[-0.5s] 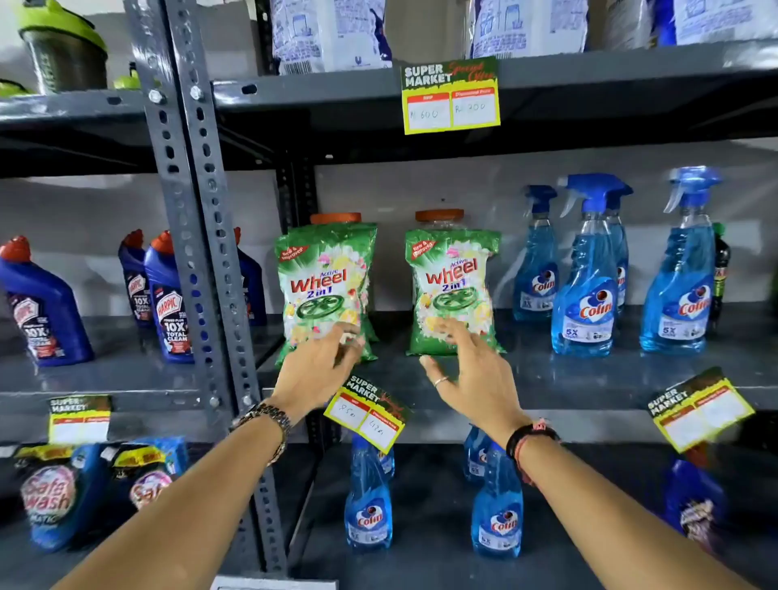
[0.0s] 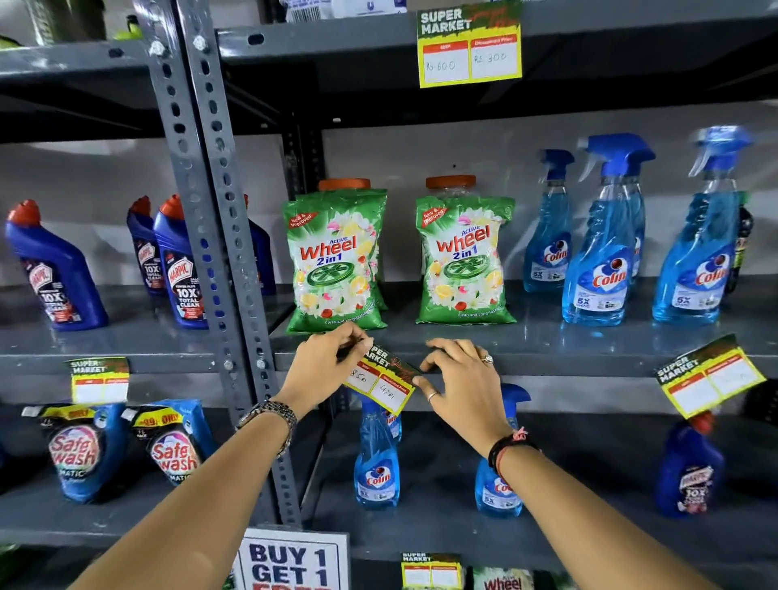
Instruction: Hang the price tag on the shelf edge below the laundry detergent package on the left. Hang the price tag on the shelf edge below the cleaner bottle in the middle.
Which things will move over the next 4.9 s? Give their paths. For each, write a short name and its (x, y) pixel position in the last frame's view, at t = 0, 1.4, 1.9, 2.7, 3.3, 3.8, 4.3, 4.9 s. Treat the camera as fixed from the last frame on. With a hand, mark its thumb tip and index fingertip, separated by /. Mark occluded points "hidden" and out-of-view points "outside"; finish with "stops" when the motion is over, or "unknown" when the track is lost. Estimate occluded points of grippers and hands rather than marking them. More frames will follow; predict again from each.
yellow supermarket price tag: (383, 380) (402, 380) (403, 381) (392, 380) stops
yellow supermarket price tag: (709, 376) (709, 376) (709, 376) (709, 376) outside outside outside outside
left hand: (370, 341)/(364, 346) (377, 362)/(365, 363) (380, 358)/(358, 351) (505, 359)/(504, 355) (670, 376)/(649, 377) (675, 361)/(658, 366) (679, 362)/(673, 368) (703, 356)/(665, 354)
right hand: (419, 382)/(426, 376) (434, 362)/(437, 359) (417, 357)/(431, 346) (691, 339)/(680, 318) (732, 347)/(726, 338) (743, 357)/(763, 369) (739, 371)/(761, 380) (712, 357)/(748, 350)

